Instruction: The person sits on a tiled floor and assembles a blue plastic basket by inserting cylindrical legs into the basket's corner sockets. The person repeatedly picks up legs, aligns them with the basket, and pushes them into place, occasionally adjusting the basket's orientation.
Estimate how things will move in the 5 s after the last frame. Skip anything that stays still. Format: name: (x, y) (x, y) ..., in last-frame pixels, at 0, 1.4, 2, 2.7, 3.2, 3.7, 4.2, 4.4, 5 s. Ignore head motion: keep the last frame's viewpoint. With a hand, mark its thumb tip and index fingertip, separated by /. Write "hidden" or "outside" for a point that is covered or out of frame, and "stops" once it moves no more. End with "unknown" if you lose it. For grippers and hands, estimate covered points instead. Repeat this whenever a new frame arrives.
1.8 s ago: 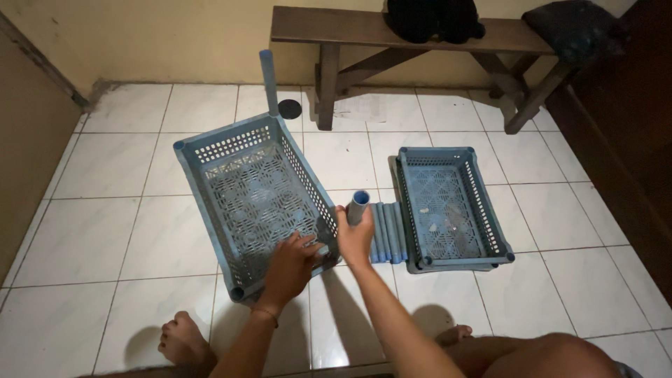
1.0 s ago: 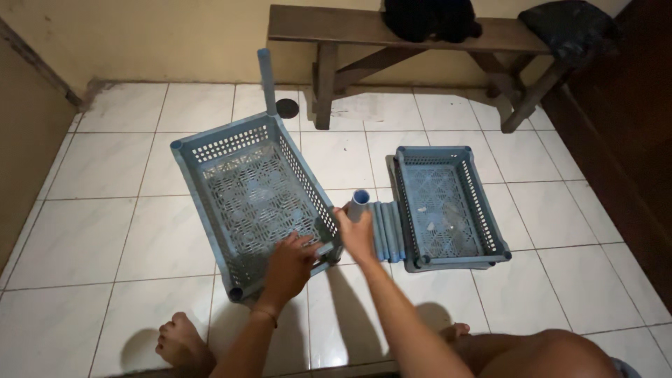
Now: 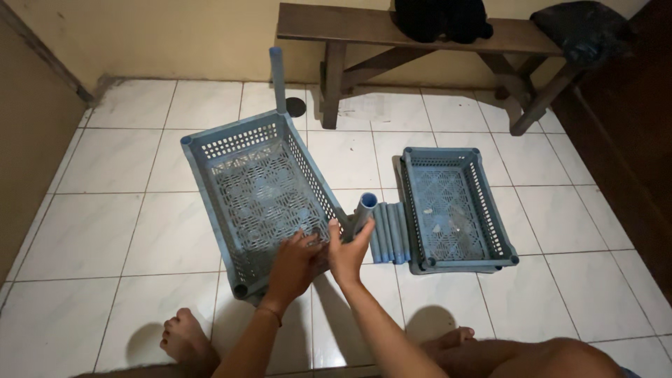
blue plastic tube leg: (360, 217) (396, 204) (385, 220) (385, 221) (385, 228) (385, 228) (385, 228) (385, 228) hidden
blue plastic tube leg: (278, 80) (278, 80) (278, 80) (278, 80) (278, 80) (278, 80) (278, 80) (278, 80) (367, 163)
left hand: (321, 256)/(322, 244) (323, 255)/(325, 243) (317, 258)/(322, 243) (316, 258)/(324, 243) (319, 261)/(321, 250) (307, 267)/(316, 260) (249, 259)/(251, 254) (250, 255)/(251, 243) (266, 258)/(266, 251)
right hand: (334, 220)/(356, 214) (392, 227)/(404, 216) (387, 240)/(388, 234) (386, 235)/(390, 230) (365, 254)/(365, 250) (332, 208)/(337, 205) (308, 236)/(315, 244) (284, 258)/(292, 263) (358, 167)/(372, 153)

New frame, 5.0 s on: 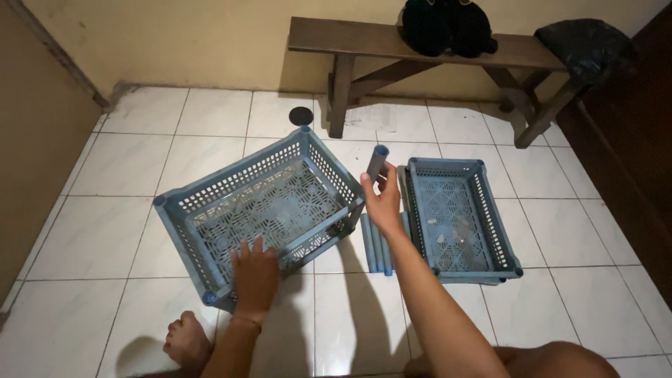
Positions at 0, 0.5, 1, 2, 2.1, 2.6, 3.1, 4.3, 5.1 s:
blue plastic tube leg: (373, 171) (376, 214) (375, 214) (374, 218) stops
left hand: (272, 260)/(272, 253) (319, 258)/(322, 241) stops
right hand: (364, 175)/(378, 162) (365, 205)/(372, 204) (366, 205)/(369, 211) (362, 207)/(371, 208) (362, 203)/(369, 210) (359, 206)/(363, 212) (357, 207)/(361, 210) (350, 220)/(375, 213) (347, 222)/(378, 216)

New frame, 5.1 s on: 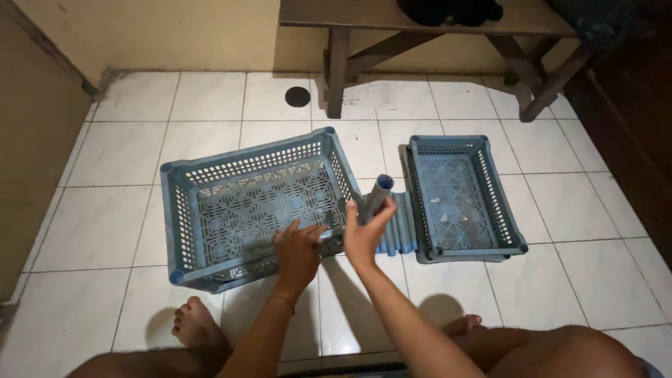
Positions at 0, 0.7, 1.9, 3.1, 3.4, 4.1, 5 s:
blue plastic tube leg: (375, 200) (375, 201) (376, 201) (386, 196) (422, 172) (390, 217) (390, 209)
right hand: (349, 203)/(381, 195) (357, 196)/(378, 191) (358, 186)/(364, 200) (371, 204)/(370, 194) (411, 185)/(416, 176) (388, 222)/(397, 224) (385, 211)/(377, 211)

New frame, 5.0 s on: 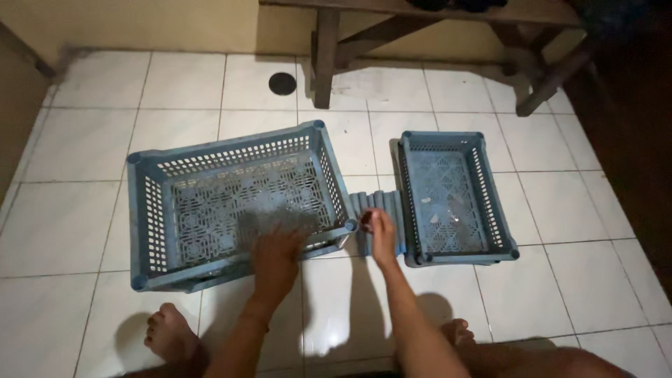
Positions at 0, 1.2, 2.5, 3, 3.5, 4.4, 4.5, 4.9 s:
blue plastic basket rack: (239, 206) (245, 208) (247, 219) (249, 224) (248, 220) (240, 191) (239, 191) (251, 195)
left hand: (293, 251)/(305, 235) (313, 252)/(315, 239) (322, 233)/(321, 223) (326, 222)/(321, 211) (327, 230)/(325, 221) (267, 241)/(268, 221) (260, 243)/(263, 223) (243, 249)/(252, 233)
right hand: (374, 215)/(366, 213) (337, 249)/(346, 237) (346, 233)/(354, 232) (351, 215)/(362, 234) (351, 227)/(358, 244) (287, 272)/(296, 263) (283, 278)/(293, 268) (355, 227)/(359, 220)

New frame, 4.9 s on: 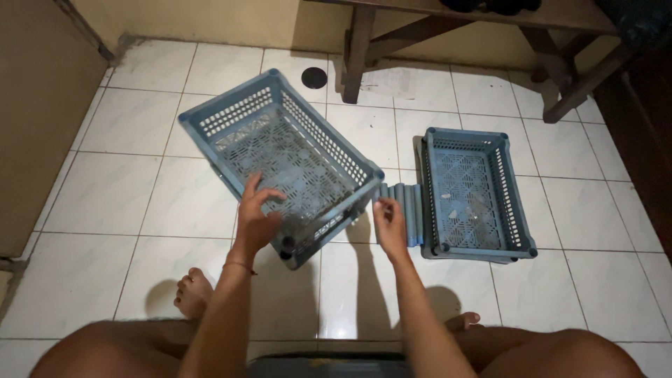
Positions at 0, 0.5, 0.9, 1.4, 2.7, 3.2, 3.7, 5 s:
blue plastic basket rack: (281, 166) (284, 169) (299, 174) (310, 185) (288, 168) (290, 158) (281, 160) (274, 166)
left hand: (271, 215)/(280, 201) (345, 231)/(335, 222) (355, 195)/(351, 182) (368, 177)/(364, 162) (316, 197)/(312, 199) (316, 212)/(306, 216) (308, 233)/(306, 220) (289, 201)/(291, 193)
right hand: (375, 206)/(378, 200) (366, 214)/(372, 202) (372, 188)/(381, 181) (383, 169)/(388, 174) (325, 219)/(334, 208) (322, 238)/(323, 223) (346, 239)/(354, 217) (349, 190)/(354, 176)

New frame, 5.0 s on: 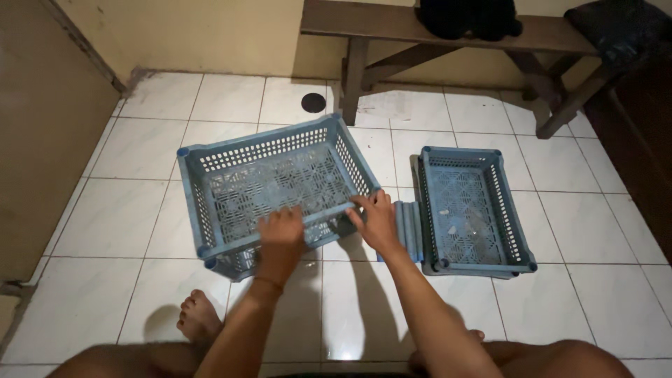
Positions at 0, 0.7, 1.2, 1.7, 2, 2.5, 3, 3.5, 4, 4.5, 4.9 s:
blue plastic basket rack: (278, 191) (278, 195) (286, 203) (282, 221) (282, 218) (284, 219) (284, 216) (297, 189) (299, 185) (301, 184) (286, 184)
left hand: (293, 224)/(294, 217) (321, 231)/(323, 222) (340, 227)/(347, 211) (350, 221)/(353, 208) (347, 224)/(349, 206) (349, 224)/(352, 207) (352, 223)/(353, 207) (342, 225)/(346, 208) (330, 228)/(335, 219) (310, 228)/(285, 182) (295, 220)/(243, 194)
right hand: (350, 213)/(355, 199) (362, 223)/(376, 205) (366, 217)/(381, 210) (373, 212)/(386, 212) (374, 212)/(382, 211) (374, 211)/(383, 210) (376, 213)/(381, 213) (371, 224)/(380, 221) (357, 235)/(368, 231) (341, 251)/(347, 244) (330, 269)/(336, 253)

